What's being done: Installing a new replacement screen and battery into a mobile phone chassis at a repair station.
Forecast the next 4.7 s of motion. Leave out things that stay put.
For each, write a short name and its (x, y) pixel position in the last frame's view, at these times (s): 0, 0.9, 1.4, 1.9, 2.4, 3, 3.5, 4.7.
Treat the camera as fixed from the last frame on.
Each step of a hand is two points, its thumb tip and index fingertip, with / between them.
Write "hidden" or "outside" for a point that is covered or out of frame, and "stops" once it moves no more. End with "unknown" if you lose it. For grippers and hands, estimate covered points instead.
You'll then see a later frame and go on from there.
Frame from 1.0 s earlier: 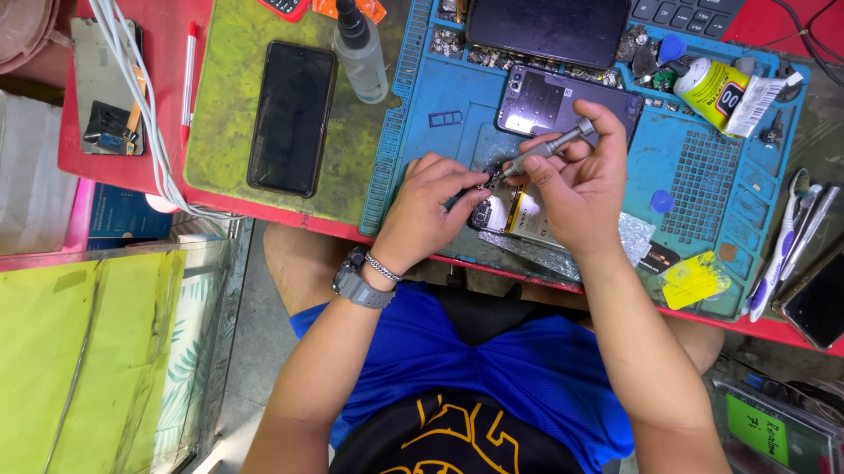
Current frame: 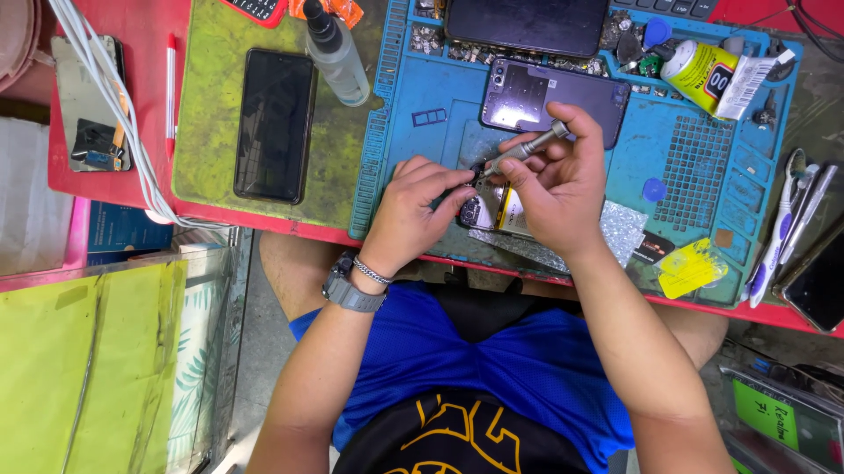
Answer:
silver precision screwdriver: (526, 149) (524, 159) (531, 154) (530, 156) (520, 159) (516, 166) (522, 162) (511, 168)
left hand: (468, 190)/(475, 175) (456, 173)/(454, 167) (472, 200)/(470, 183) (469, 193)/(470, 187) (469, 189)/(470, 186) (472, 192)/(467, 189) (429, 174)/(443, 152) (473, 192)/(465, 176)
right hand: (508, 162)/(554, 110) (508, 171)/(548, 120) (517, 165)/(567, 114) (513, 169)/(564, 118) (505, 173)/(552, 122) (503, 181)/(544, 130) (509, 174)/(542, 127) (495, 181)/(535, 139)

